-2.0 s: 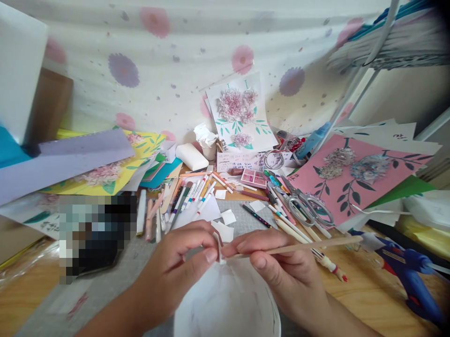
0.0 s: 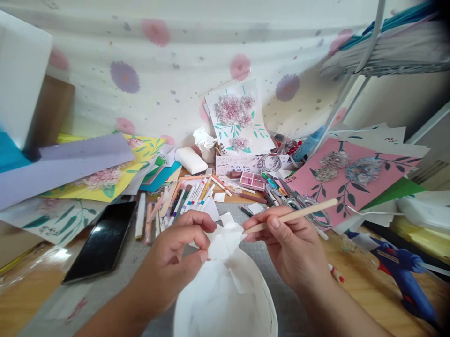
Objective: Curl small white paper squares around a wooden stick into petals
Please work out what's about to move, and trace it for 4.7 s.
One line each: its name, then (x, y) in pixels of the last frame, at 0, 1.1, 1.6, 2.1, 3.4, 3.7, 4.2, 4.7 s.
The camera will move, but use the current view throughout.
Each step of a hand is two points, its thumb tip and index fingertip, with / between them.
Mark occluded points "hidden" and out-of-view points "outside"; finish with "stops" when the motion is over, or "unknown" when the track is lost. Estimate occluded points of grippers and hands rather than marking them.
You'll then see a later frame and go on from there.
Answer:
flat wooden stick: (290, 216) (277, 231) (281, 235) (285, 243) stops
white paper squares: (225, 242) (227, 257) stops
left hand: (205, 249)/(201, 264) (223, 268)/(222, 267) (223, 258)/(222, 265) (228, 259)/(221, 259) (222, 254)/(219, 265) (219, 253)/(220, 265) (218, 256)/(220, 267) (218, 258)/(221, 265)
right hand: (268, 218)/(263, 220) (259, 238)/(253, 241) (257, 247)/(248, 244) (249, 255)/(239, 247) (246, 254)/(235, 251) (249, 251)/(238, 249) stops

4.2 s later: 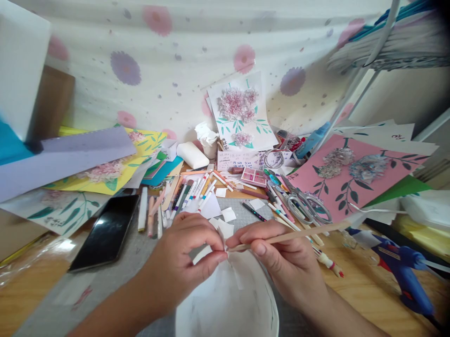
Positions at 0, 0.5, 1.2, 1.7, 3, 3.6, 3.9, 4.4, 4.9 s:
flat wooden stick: (288, 237) (289, 236) (283, 223) (289, 209) (295, 208) (289, 212) (281, 215) (290, 210) (293, 214)
white paper squares: (227, 251) (228, 251) (225, 244) (231, 234) (228, 227) (234, 241) (228, 245) (237, 240) (228, 240)
left hand: (220, 248)/(222, 259) (220, 251)/(223, 258) (212, 246)/(218, 259) (210, 242)/(208, 254) (217, 235)/(211, 250) (231, 260)/(223, 237) (218, 238)/(220, 247) (224, 273)/(227, 274) (198, 275)/(202, 271)
right hand: (251, 244)/(241, 242) (251, 244)/(240, 242) (258, 227)/(250, 229) (273, 208)/(267, 213) (276, 207)/(272, 211) (272, 213)/(266, 220) (262, 220)/(256, 224) (271, 211)/(265, 216) (268, 219)/(259, 225)

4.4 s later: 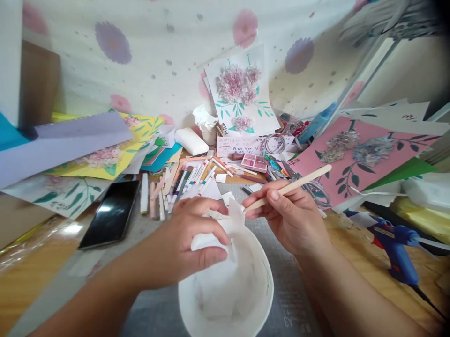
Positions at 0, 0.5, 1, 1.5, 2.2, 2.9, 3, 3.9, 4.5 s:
flat wooden stick: (288, 188) (290, 193) (298, 192) (300, 196) (306, 204) (303, 209) stops
white paper squares: (234, 219) (226, 220) (234, 234) (240, 230) (229, 214) (223, 217) stops
left hand: (222, 249)/(225, 250) (199, 251)/(203, 248) (206, 247)/(206, 252) (227, 242)/(224, 252) (226, 217)/(218, 222) (222, 211)/(221, 222) stops
right hand: (268, 190)/(263, 195) (265, 198)/(257, 204) (278, 195)/(266, 201) (284, 199)/(271, 204) (277, 211)/(266, 203) (270, 218)/(260, 211) stops

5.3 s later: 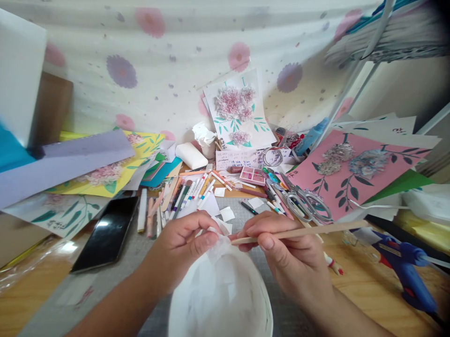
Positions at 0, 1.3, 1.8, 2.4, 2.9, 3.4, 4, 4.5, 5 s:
flat wooden stick: (299, 232) (272, 216) (274, 218) (296, 228) (300, 238) (299, 238) (294, 235) (292, 234) (293, 240)
white paper squares: hidden hidden (187, 222) (227, 234) (224, 251) (224, 255) (223, 257) stops
left hand: (218, 234)/(221, 245) (190, 251)/(190, 234) (183, 233)/(186, 239) (224, 233)/(224, 227) (220, 243)/(227, 252) (220, 244)/(226, 255) (218, 245)/(224, 259) stops
right hand: (261, 239)/(249, 234) (247, 221)/(239, 220) (248, 223)/(240, 222) (258, 231)/(247, 230) (265, 246)/(255, 236) (263, 247)/(253, 240) (258, 244)/(246, 240) (257, 244)/(245, 243) (253, 249)/(241, 247)

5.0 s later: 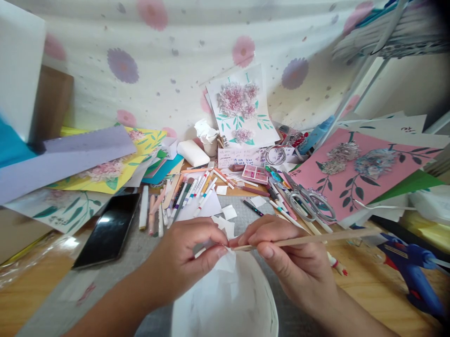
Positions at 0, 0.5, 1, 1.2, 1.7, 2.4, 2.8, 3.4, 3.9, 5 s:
flat wooden stick: (304, 241) (307, 245) (310, 238) (305, 238) (302, 232) (286, 251) (291, 222) (304, 237) (308, 243) (308, 246)
white paper squares: (226, 257) (225, 256) (225, 241) (226, 246) (224, 242) (210, 261) (223, 234) (230, 243) (226, 252) (223, 244)
left hand: (222, 245)/(227, 256) (220, 243)/(225, 254) (209, 229)/(209, 230) (221, 247)/(216, 257) (211, 237)/(214, 251) (213, 260)/(221, 266) (217, 237)/(217, 213) (223, 246)/(227, 257) (226, 248)/(225, 261) (221, 243)/(223, 253)
right hand: (261, 249)/(249, 246) (259, 250)/(247, 247) (259, 241)/(246, 240) (257, 244)/(246, 242) (259, 235)/(248, 235) (261, 281)/(249, 286) (267, 229)/(259, 229) (272, 248)/(261, 242) (267, 255)/(255, 246) (257, 253)/(247, 249)

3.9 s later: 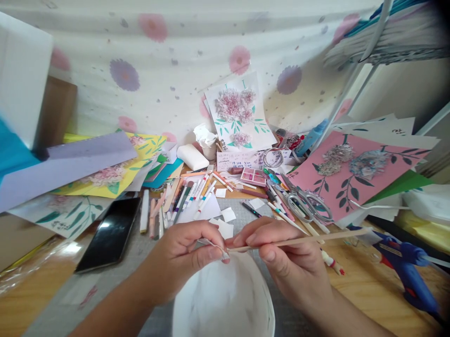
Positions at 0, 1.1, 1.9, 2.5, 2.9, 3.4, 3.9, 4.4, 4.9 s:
flat wooden stick: (298, 241) (299, 243) (301, 265) (316, 206) (285, 237) (296, 242) (294, 246) stops
white paper squares: (224, 251) (221, 244) (221, 243) (253, 214) (225, 258) (223, 257) (221, 260) (222, 262) (220, 258)
left hand: (224, 248)/(223, 261) (220, 244)/(221, 253) (219, 245)/(215, 259) (205, 243)/(198, 261) (226, 268)/(227, 222) (230, 264)/(225, 269) (231, 271)/(221, 275) (232, 271)/(221, 277) (231, 268)/(217, 269)
right hand: (262, 252)/(250, 244) (253, 251)/(243, 247) (243, 262)/(229, 256) (285, 210)/(280, 211) (262, 254)/(251, 256) (262, 258)/(250, 252) (259, 263)/(246, 254) (258, 265)/(245, 257) (253, 265)/(238, 262)

